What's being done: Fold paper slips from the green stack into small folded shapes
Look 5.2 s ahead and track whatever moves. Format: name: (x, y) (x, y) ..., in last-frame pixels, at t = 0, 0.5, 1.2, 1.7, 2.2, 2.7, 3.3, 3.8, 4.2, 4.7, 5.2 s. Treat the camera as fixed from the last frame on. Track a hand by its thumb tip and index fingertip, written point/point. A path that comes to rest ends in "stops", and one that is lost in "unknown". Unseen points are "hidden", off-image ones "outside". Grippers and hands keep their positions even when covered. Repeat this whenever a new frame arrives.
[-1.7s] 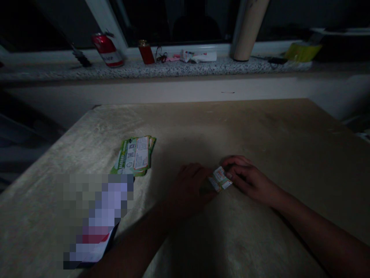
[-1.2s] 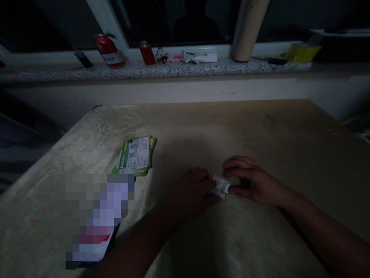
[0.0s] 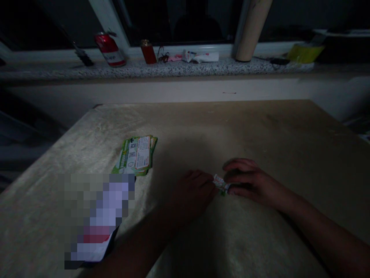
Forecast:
left hand: (216, 190)/(217, 189) (215, 191)/(215, 192) (210, 185)/(209, 187) (211, 182)/(208, 185) (211, 181)/(209, 186) (210, 181)/(207, 186) (211, 181)/(208, 185) (212, 185)/(217, 177) (215, 186)/(217, 176) stops
right hand: (230, 193)/(225, 186) (228, 192)/(224, 186) (226, 184)/(226, 185) (224, 178)/(228, 184) (223, 177)/(227, 184) (223, 177)/(227, 183) (223, 177)/(227, 183) (224, 177)/(226, 183) (221, 179)/(227, 184) stops

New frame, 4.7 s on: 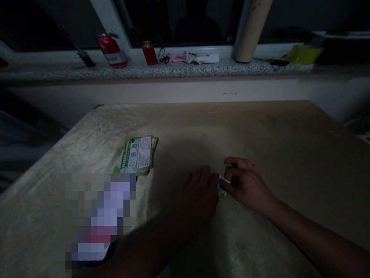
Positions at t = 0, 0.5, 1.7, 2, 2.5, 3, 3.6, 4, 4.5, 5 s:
left hand: (215, 189)/(217, 177) (215, 188)/(217, 176) (215, 187)/(217, 176) (215, 187)/(218, 176) (214, 182)/(212, 182) (213, 180)/(211, 183) (217, 182)/(210, 186) (213, 183)/(208, 186) (203, 184)/(201, 188) (213, 187)/(212, 180)
right hand: (222, 180)/(228, 184) (224, 180)/(228, 184) (224, 180)/(224, 178) (222, 181)/(221, 176) (223, 181)/(216, 173) stops

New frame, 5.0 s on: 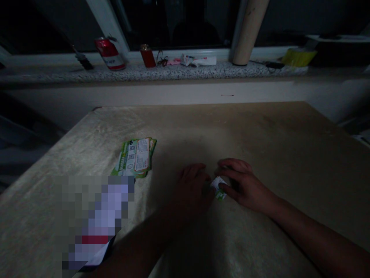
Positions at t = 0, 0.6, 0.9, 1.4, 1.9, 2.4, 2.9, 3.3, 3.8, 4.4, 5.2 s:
small folded green and white paper slip: (220, 187) (219, 180) (223, 186) (223, 192) (221, 195) (222, 194) (216, 189) (215, 189) (214, 186) (217, 188) (226, 186)
left hand: (211, 188)/(210, 181) (213, 182)/(215, 181) (216, 184)/(214, 176) (223, 185)/(215, 198) (224, 186)/(214, 200) (227, 185)/(226, 202) (224, 189)/(221, 198) (222, 187)/(219, 196) (221, 185)/(215, 194) (222, 188)/(219, 194) (222, 188)/(216, 192)
right hand: (222, 185)/(216, 176) (224, 181)/(222, 176) (225, 182)/(223, 182) (222, 195)/(221, 201) (222, 204)/(220, 207) (223, 198)/(223, 207) (226, 193)/(224, 200) (230, 197)/(225, 202) (226, 196)/(227, 202) (228, 193)/(229, 203) (225, 190)/(223, 194)

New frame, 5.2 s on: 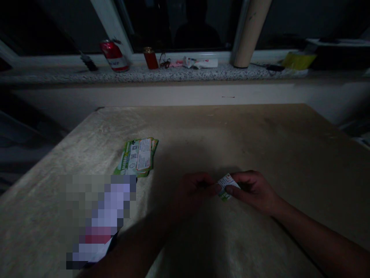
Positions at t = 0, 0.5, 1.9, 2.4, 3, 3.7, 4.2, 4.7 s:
small folded green and white paper slip: (227, 186) (228, 187) (221, 175) (222, 176) (222, 180) (224, 182) (224, 190) (221, 189)
left hand: (222, 188)/(217, 192) (223, 185)/(218, 191) (213, 182)/(216, 180) (214, 180)/(214, 182) (218, 186)/(215, 191) (221, 185)/(216, 193) (223, 186)/(220, 183) (218, 181)/(219, 188)
right hand: (226, 190)/(223, 194) (231, 189)/(222, 192) (234, 183)/(230, 180) (231, 181)/(231, 181) (228, 182)/(233, 188) (228, 182)/(236, 192) (225, 190)/(234, 196) (224, 187)/(230, 187)

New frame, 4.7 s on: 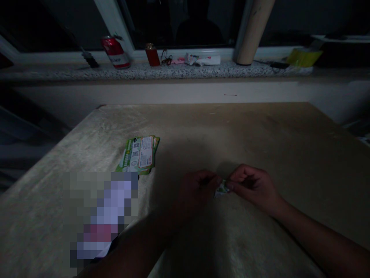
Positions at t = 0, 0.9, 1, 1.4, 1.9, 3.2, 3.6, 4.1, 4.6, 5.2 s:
small folded green and white paper slip: (223, 188) (228, 181) (228, 181) (229, 186) (230, 187) (230, 181) (229, 181) (229, 182) (229, 180) (221, 175)
left hand: (220, 179)/(221, 186) (221, 180)/(223, 180) (221, 181)/(223, 180) (225, 187)/(226, 182) (228, 185)/(224, 184) (226, 183)/(226, 192) (225, 183)/(227, 190) (224, 184)/(227, 193) (225, 187)/(224, 191) (218, 182)/(215, 188)
right hand: (226, 185)/(232, 185) (225, 189)/(227, 192) (225, 190)/(227, 191) (228, 195)/(228, 196) (229, 198)/(230, 199) (227, 190)/(230, 193) (227, 189)/(229, 192) (227, 191)/(229, 193) (228, 188)/(231, 191) (244, 163)/(242, 163)

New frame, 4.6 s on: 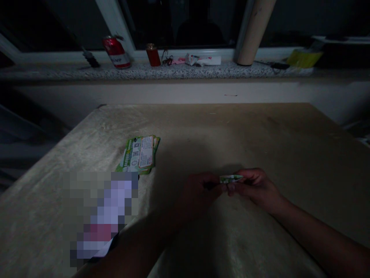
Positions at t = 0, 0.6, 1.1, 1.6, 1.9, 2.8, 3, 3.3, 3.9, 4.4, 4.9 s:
small folded green and white paper slip: (230, 180) (221, 175) (227, 179) (227, 183) (228, 183) (227, 180) (227, 180) (227, 180) (224, 178) (215, 182) (216, 180)
left hand: (225, 187)/(224, 192) (218, 183)/(215, 188) (224, 186)/(220, 191) (225, 183)/(221, 191) (224, 182)/(221, 191) (225, 179)/(221, 191) (225, 179)/(221, 191) (224, 178)/(220, 190) (219, 176)/(217, 187) (211, 179)/(208, 180) (216, 188)/(213, 181)
right hand: (228, 188)/(231, 191) (245, 163)/(243, 164) (227, 183)/(230, 186) (226, 187)/(231, 196) (226, 190)/(229, 198) (223, 194)/(225, 203) (222, 198)/(222, 201) (222, 198)/(225, 204) (223, 193)/(226, 202) (224, 181)/(224, 184) (218, 180)/(222, 182)

